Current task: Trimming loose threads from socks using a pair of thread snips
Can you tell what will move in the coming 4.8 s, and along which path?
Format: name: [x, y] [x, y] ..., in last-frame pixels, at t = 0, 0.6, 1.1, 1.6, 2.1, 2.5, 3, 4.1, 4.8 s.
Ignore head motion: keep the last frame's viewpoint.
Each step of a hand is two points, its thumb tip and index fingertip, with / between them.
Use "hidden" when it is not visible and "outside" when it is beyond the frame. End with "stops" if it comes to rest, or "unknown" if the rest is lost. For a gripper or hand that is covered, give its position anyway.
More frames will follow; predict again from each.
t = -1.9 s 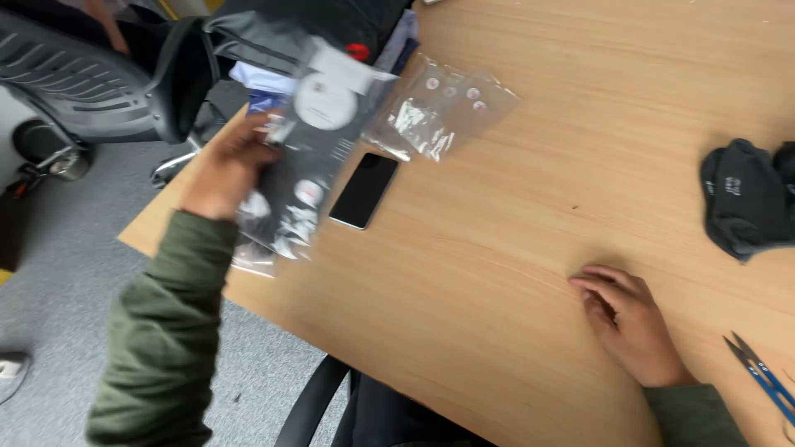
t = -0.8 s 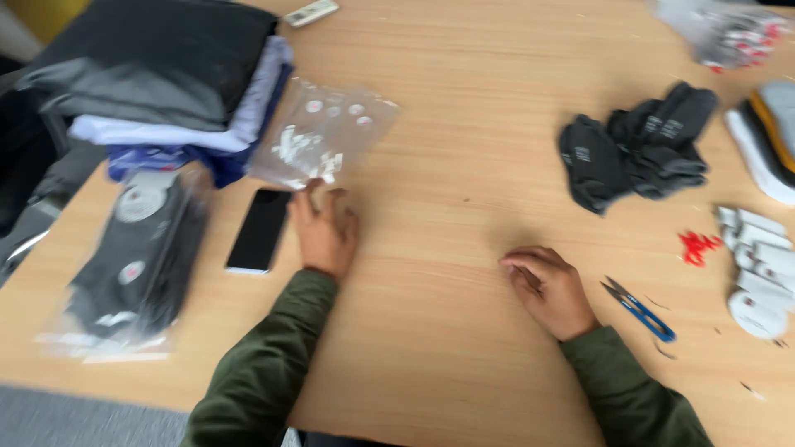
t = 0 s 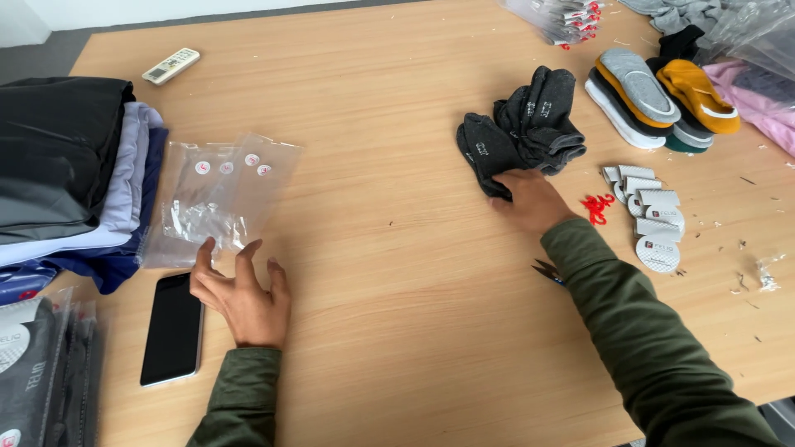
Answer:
dark grey ankle sock: [488, 154] [348, 290] [360, 276] [379, 280] [295, 254] [365, 282] [407, 302] [413, 337] [402, 346]
dark grey ankle sock: hidden hidden hidden [359, 263] [424, 230] [447, 194] stops
left hand: [267, 265]/[257, 246] [362, 296]/[339, 261] [365, 288]/[342, 260] [377, 294]/[383, 289] [247, 281]/[264, 274] [379, 334]/[384, 316] [401, 332]/[399, 316] [394, 327]/[387, 285] [395, 323]/[396, 300]
right hand: [493, 197]/[494, 177] [410, 341]/[395, 337] [405, 281]/[412, 271] [429, 291]/[418, 276] [475, 226]/[472, 221] [446, 268]/[428, 251] [422, 280]/[419, 248] [405, 319]/[400, 292] [407, 320]/[402, 312]

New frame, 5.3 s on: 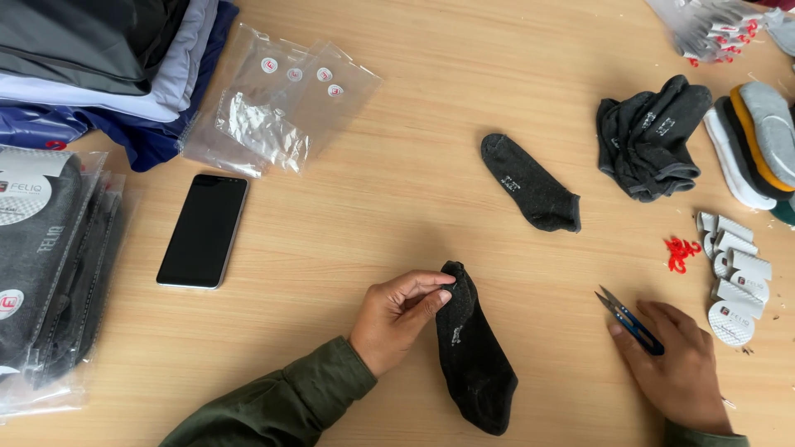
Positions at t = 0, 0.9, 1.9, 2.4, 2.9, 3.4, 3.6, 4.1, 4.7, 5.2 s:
dark grey ankle sock: [472, 350] [450, 353] [445, 361] [447, 360] [460, 340] [455, 349] [457, 353] [466, 371] [460, 374] [449, 374]
blue thread snips: [631, 322] [488, 303] [488, 305] [515, 286] [516, 281] [530, 283] [527, 309] [513, 312] [495, 301] [468, 323]
left hand: [447, 298]/[454, 280] [440, 290]/[442, 275] [445, 293]/[445, 282] [443, 293]/[452, 275] [394, 243]/[396, 282] [440, 283]/[445, 297] [455, 291]/[459, 288] [459, 305]/[467, 273] [454, 301]/[456, 296] [428, 294]/[432, 292]
right hand: [617, 332]/[639, 306] [478, 314]/[466, 276] [479, 312]/[465, 283] [492, 298]/[487, 256] [478, 290]/[498, 308] [500, 278]/[488, 284] [479, 298]/[484, 285] [472, 297]/[467, 289] [459, 296]/[453, 293] [475, 306]/[433, 304]

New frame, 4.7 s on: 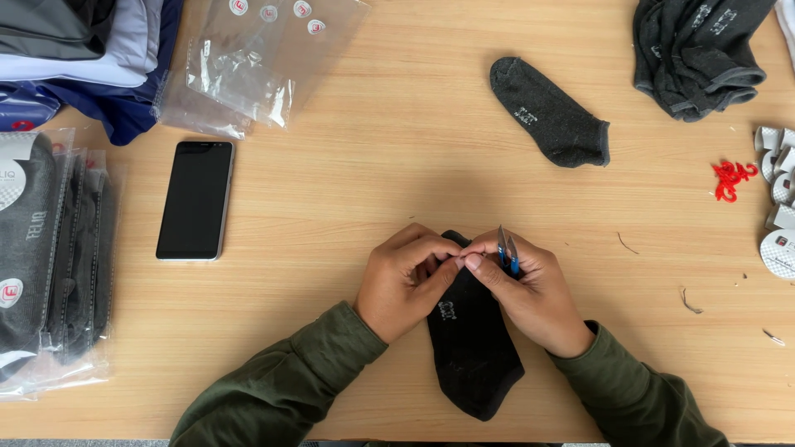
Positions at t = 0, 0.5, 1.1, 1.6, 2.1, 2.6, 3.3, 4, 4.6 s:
dark grey ankle sock: [472, 333] [461, 333] [457, 333] [457, 329] [458, 330] [462, 319] [472, 300] [456, 241] [458, 241]
blue thread snips: [508, 255] [479, 280] [464, 305] [461, 300] [461, 299] [524, 250] [533, 226] [496, 271] [493, 287]
left hand: [462, 257]/[464, 252] [434, 251]/[438, 249] [429, 246]/[439, 246] [433, 249]/[439, 251] [432, 255]/[439, 253] [383, 209]/[386, 208] [432, 227]/[448, 221] [438, 296]/[453, 277] [436, 272]/[442, 267]
right hand: [468, 251]/[460, 248] [486, 261]/[442, 261] [465, 283]/[427, 279] [463, 280]/[433, 281] [463, 279]/[436, 281] [533, 233]/[498, 225] [492, 241]/[507, 235] [488, 249]/[459, 257] [486, 260]/[454, 265]

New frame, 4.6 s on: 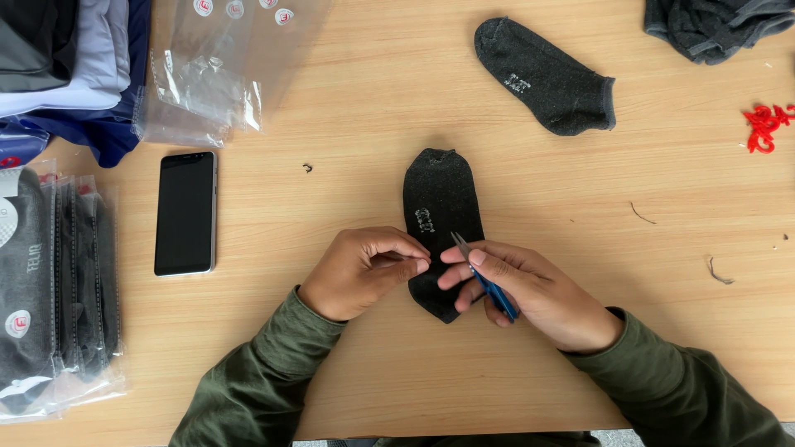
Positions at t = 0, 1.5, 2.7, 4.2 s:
dark grey ankle sock: [443, 233] [438, 224] [441, 272] [445, 323]
blue thread snips: [486, 278] [454, 264] [522, 251] [483, 243]
left hand: [426, 266]/[432, 260] [392, 223]/[399, 220] [437, 251]/[442, 236] [433, 254]/[446, 232]
right hand: [474, 251]/[444, 257] [450, 276]/[437, 252] [492, 259]/[458, 245] [462, 269]/[453, 242]

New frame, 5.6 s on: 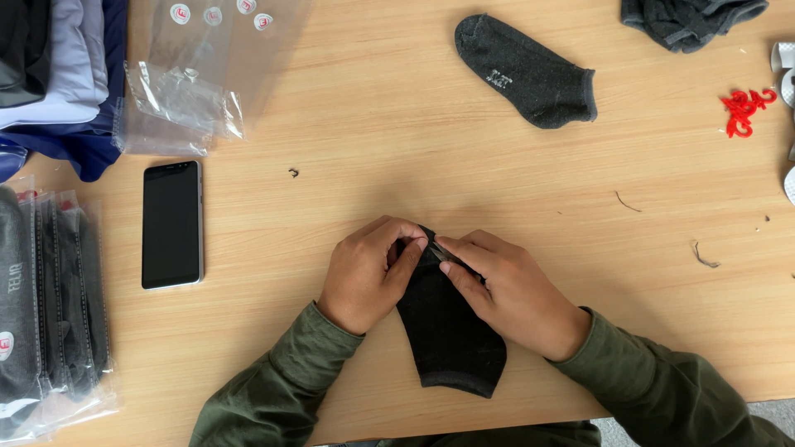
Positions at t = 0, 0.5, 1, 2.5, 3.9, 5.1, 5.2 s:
dark grey ankle sock: [447, 320] [450, 318] [450, 316] [453, 311] [435, 336] [433, 331] [456, 328]
blue thread snips: [447, 258] [441, 254] [438, 253] [487, 212] [477, 245] [474, 262] [469, 274]
left hand: [420, 240]/[423, 239] [419, 240]/[424, 242] [423, 237]/[426, 240] [406, 236]/[423, 216] [428, 247]/[428, 242] [400, 253]/[414, 241] [403, 264]/[412, 244]
right hand: [445, 262]/[429, 235] [439, 260]/[430, 238] [440, 258]/[426, 240] [491, 217]/[475, 203] [447, 250]/[439, 232] [463, 229]/[436, 245] [456, 247]/[425, 250]

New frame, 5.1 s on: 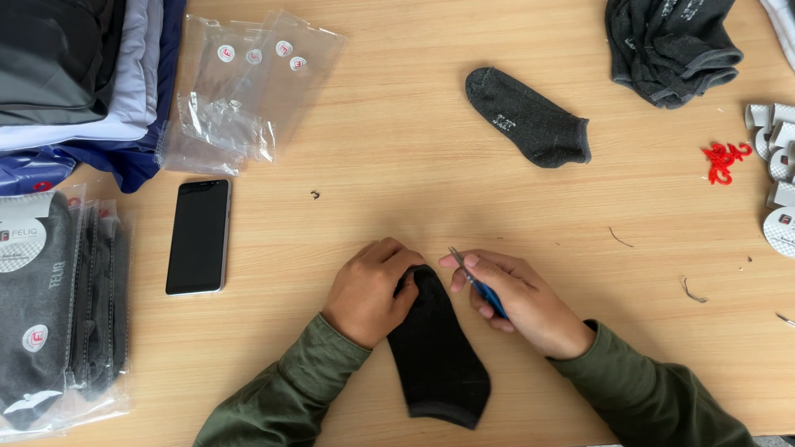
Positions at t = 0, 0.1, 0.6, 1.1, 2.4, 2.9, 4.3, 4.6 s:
dark grey ankle sock: [437, 348] [460, 345] [469, 349] [469, 348] [484, 225] [481, 221] [460, 211] [460, 211]
blue thread snips: [478, 284] [473, 296] [452, 278] [451, 284] [474, 322] [465, 315] [457, 296] [457, 297]
left hand: [409, 273]/[423, 263] [412, 284]/[421, 265] [420, 281]/[421, 286] [423, 283]/[429, 275] [417, 269]/[424, 274] [418, 271]/[424, 278] [428, 273]/[431, 278] [430, 274]/[431, 280]
right hand: [470, 253]/[443, 267] [463, 269]/[433, 271] [452, 283]/[438, 266] [450, 294]/[442, 273] [457, 293]/[434, 290] [450, 288]/[431, 284] stops

